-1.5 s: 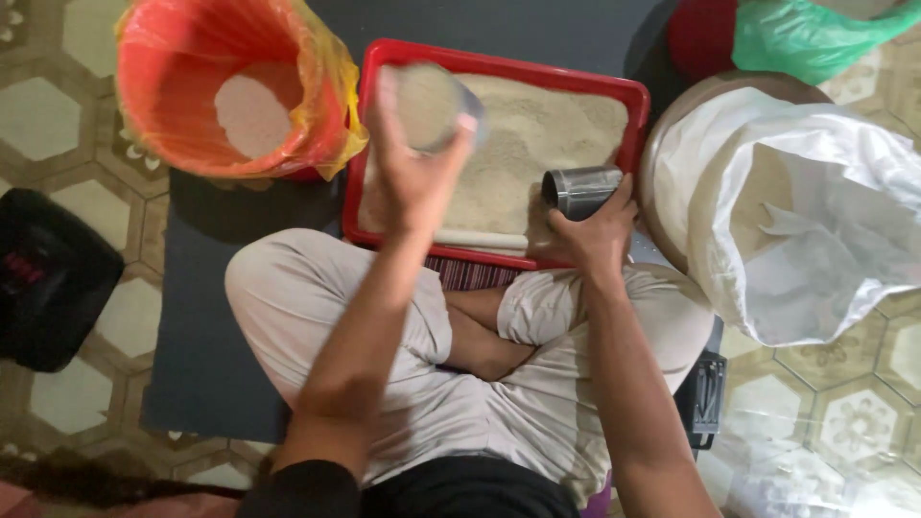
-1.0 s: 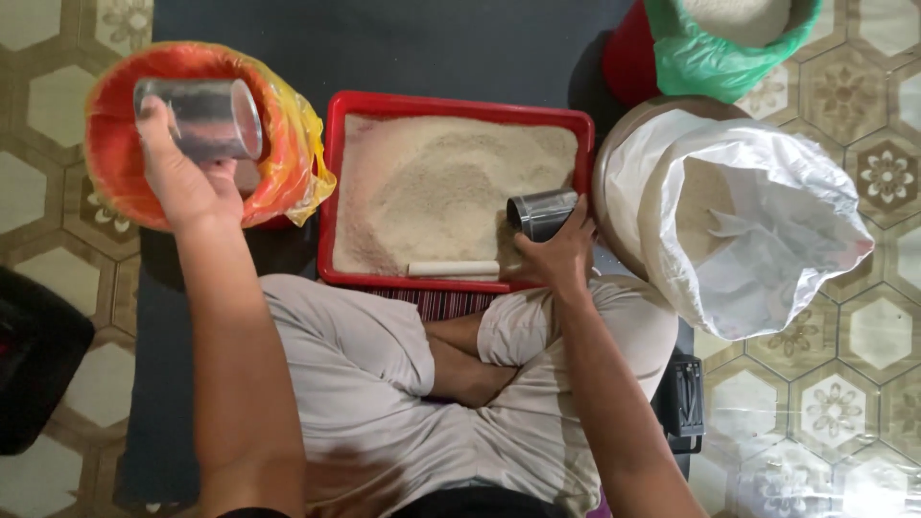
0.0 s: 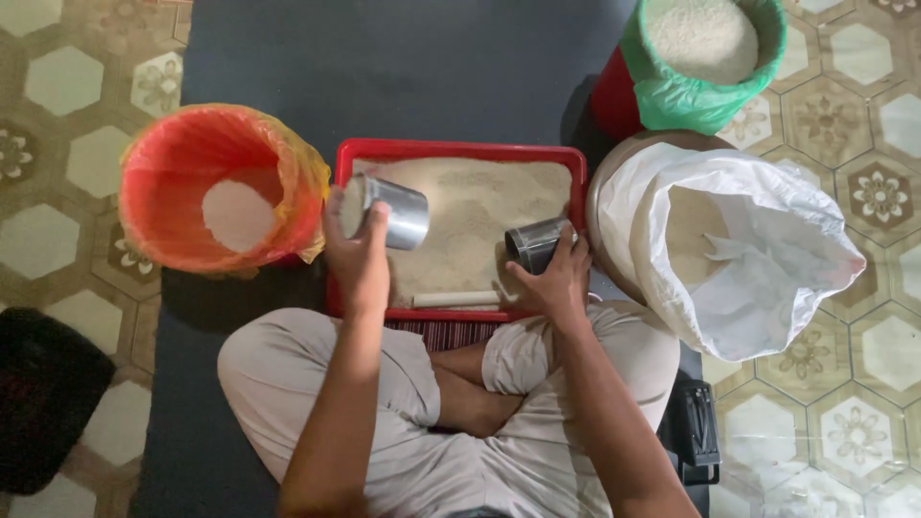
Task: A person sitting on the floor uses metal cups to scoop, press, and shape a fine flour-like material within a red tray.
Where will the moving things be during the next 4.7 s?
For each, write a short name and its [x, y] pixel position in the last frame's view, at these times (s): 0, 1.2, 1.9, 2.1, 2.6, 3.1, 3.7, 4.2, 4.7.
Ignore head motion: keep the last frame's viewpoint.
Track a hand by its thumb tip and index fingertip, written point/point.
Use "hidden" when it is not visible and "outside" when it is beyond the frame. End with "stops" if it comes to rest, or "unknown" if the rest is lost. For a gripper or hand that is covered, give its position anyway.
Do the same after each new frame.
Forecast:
small steel cup: [386, 213] [451, 251] [457, 254] [456, 254] [456, 254] [429, 250] [459, 221] [452, 237] [463, 236]
large steel cup: [538, 243] [531, 252] [481, 145] [427, 176] [506, 205] [532, 215] [519, 226] [525, 218] [523, 202]
left hand: [389, 199]/[339, 187] [469, 272]/[441, 229] [468, 255]/[432, 240] [470, 259]/[428, 244] [465, 260]/[428, 241] [459, 269]/[401, 233] [502, 233]/[432, 210] [468, 263]/[469, 256] [470, 288]/[467, 253]
right hand: [507, 269]/[569, 224] [512, 291]/[566, 223] [491, 197]/[511, 115] [466, 211]/[426, 148] [502, 244]/[530, 179] [511, 251]/[553, 196] [511, 236]/[543, 222] [519, 236]/[569, 217] [507, 244]/[568, 181]

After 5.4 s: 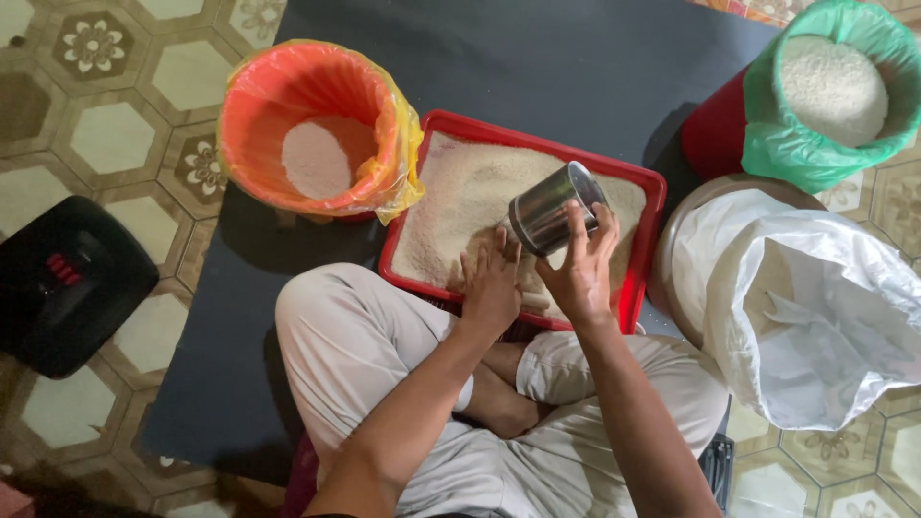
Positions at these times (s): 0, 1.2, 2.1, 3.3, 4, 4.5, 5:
large steel cup: [555, 209] [518, 223] [514, 239] [508, 238] [510, 246] [522, 250] [533, 251]
left hand: [512, 287]/[517, 241] [493, 218]/[463, 182] [488, 228]/[469, 190] [488, 229]/[472, 194] [490, 233]/[475, 199] [504, 236]/[490, 197] [510, 238]/[499, 198]
right hand: [545, 262]/[573, 201] [581, 260]/[616, 217] [590, 291]/[627, 257] [589, 282]/[616, 241] [512, 311]/[554, 260] [531, 317]/[566, 266] [548, 285]/[572, 229]

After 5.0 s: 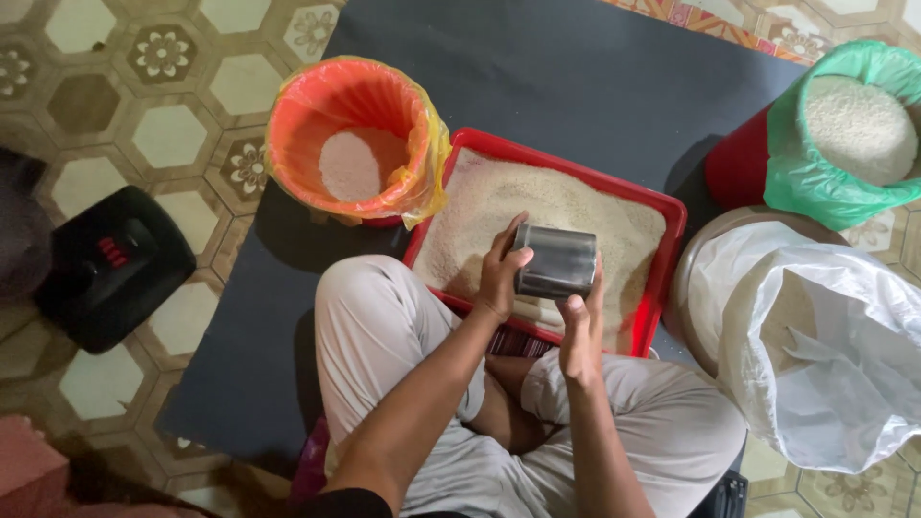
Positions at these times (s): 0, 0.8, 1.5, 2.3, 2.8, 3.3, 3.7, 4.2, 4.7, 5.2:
large steel cup: [555, 262] [545, 255] [545, 259] [612, 274] [626, 259] [600, 268] [594, 231] [633, 265] [628, 276] [612, 284]
white leveling rod: [530, 311] [530, 311] [530, 311] [530, 311] [530, 311] [530, 310] [531, 310] [538, 288] [546, 241] [516, 305]
left hand: [535, 250]/[526, 213] [537, 249]/[521, 211] [529, 248]/[513, 212] [555, 270]/[533, 219] [539, 284]/[520, 230] [526, 333]/[526, 306] [513, 316]/[521, 310] [526, 297]/[535, 282] [517, 239]/[538, 234] [487, 301]/[502, 292]
right hand: [569, 290]/[595, 242] [547, 320]/[587, 276] [553, 312]/[579, 274] [581, 286]/[664, 274] [581, 281]/[669, 252] [575, 283]/[635, 262] [557, 271]/[643, 223] [590, 299]/[681, 257] [586, 303]/[674, 271] [575, 309]/[655, 274]

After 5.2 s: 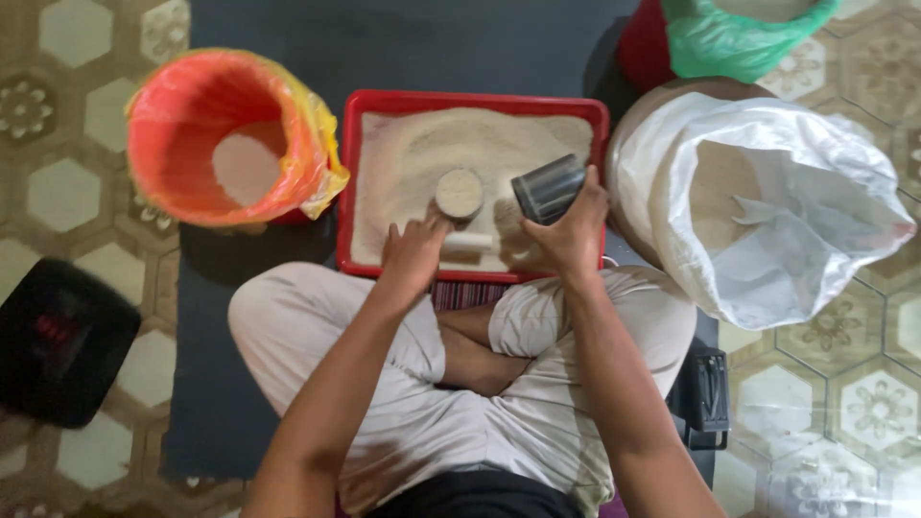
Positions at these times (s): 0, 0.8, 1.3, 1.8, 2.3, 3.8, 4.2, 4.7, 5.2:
small steel cup: [459, 196] [454, 185] [286, 101] [223, 117] [230, 110] [451, 197] [413, 196] [430, 198] [461, 173]
large steel cup: [551, 189] [543, 191] [542, 191] [542, 191] [546, 183] [511, 174] [560, 179] [495, 180] [528, 177]
left hand: [433, 244]/[447, 230] [481, 203]/[436, 157] [306, 104]/[218, 86] [170, 119]/[201, 101] [193, 108]/[182, 104] [468, 210]/[423, 182] [438, 208]/[381, 182] [457, 216]/[398, 183] [494, 185]/[440, 166]
right hand: [524, 224]/[590, 165] [515, 222]/[567, 162] [520, 221]/[569, 163] [521, 221]/[570, 163] [525, 215]/[588, 162] [497, 203]/[546, 153] [530, 196]/[606, 169] [481, 219]/[532, 158] [525, 186]/[550, 186]

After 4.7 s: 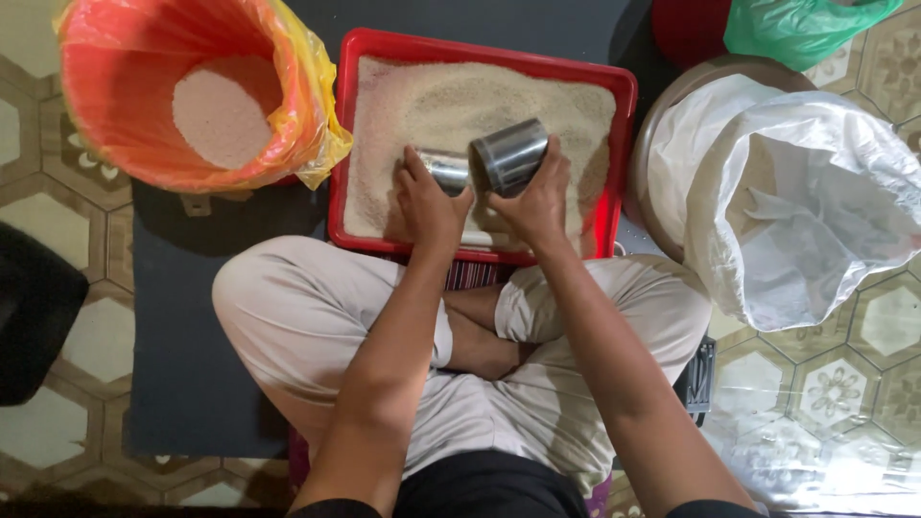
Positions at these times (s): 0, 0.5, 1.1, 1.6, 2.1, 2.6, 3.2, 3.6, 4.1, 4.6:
small steel cup: [443, 170] [491, 148] [488, 144] [492, 157] stops
large steel cup: [512, 155] [543, 154] [580, 112] [568, 114] [543, 122] [540, 127] [551, 201] [572, 182] [538, 121] [580, 172]
white leveling rod: [476, 239] [476, 239] [476, 239] [476, 239] [476, 239] [476, 239] [478, 219] [479, 205] [449, 146] [487, 142]
left hand: [468, 192]/[407, 148] [527, 165]/[462, 135] [488, 180]/[496, 166] [489, 201]/[494, 169] [496, 234]/[496, 179] [508, 232]/[502, 182] [472, 231]/[477, 224] [471, 219]/[469, 202] [455, 167]/[441, 156] [473, 157]/[478, 138]
right hand: [492, 196]/[556, 135] [542, 165]/[564, 165] [556, 141]/[631, 113] [528, 161]/[626, 113] [518, 174]/[600, 96] [524, 189]/[590, 108] [518, 227]/[577, 178] [547, 206]/[616, 159] [517, 182]/[559, 104] [548, 214]/[611, 152]

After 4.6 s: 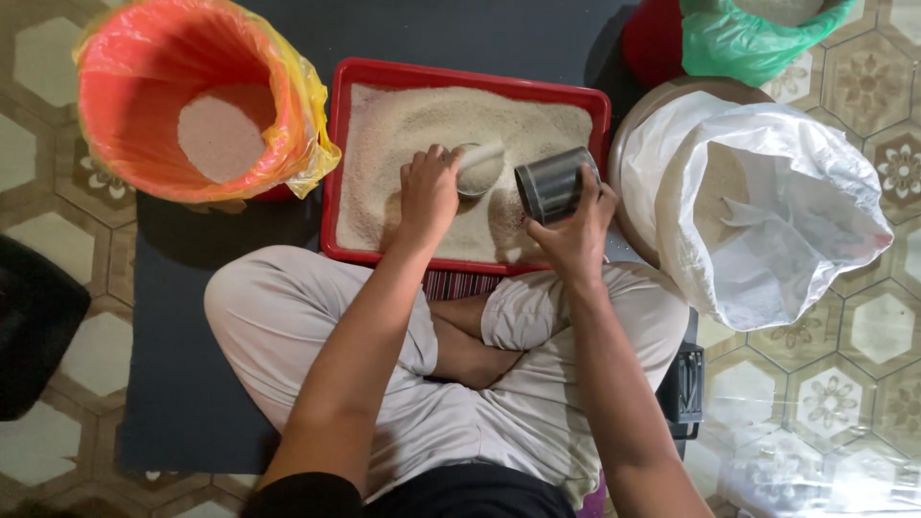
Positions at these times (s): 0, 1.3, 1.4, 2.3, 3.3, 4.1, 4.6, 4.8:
small steel cup: [478, 170] [472, 168] [471, 168] [219, 56] [338, 118] [442, 195] [463, 186] [480, 179]
large steel cup: [557, 184] [548, 180] [549, 181] [542, 185] [554, 154] [526, 160] [525, 180] [536, 178]
white leveling rod: [468, 158] [464, 242] stops
left hand: [455, 173]/[460, 154] [491, 189]/[452, 139] [493, 186]/[452, 137] [158, 39]/[185, 20] [310, 121]/[266, 82] [454, 202]/[412, 178] [486, 205]/[436, 162] [495, 192]/[448, 171]
right hand: [529, 225]/[585, 164] [522, 214]/[576, 158] [522, 214]/[577, 159] [522, 216]/[573, 164] [526, 191]/[593, 131] [513, 199]/[557, 142] [499, 214]/[568, 170] [512, 203]/[573, 166]

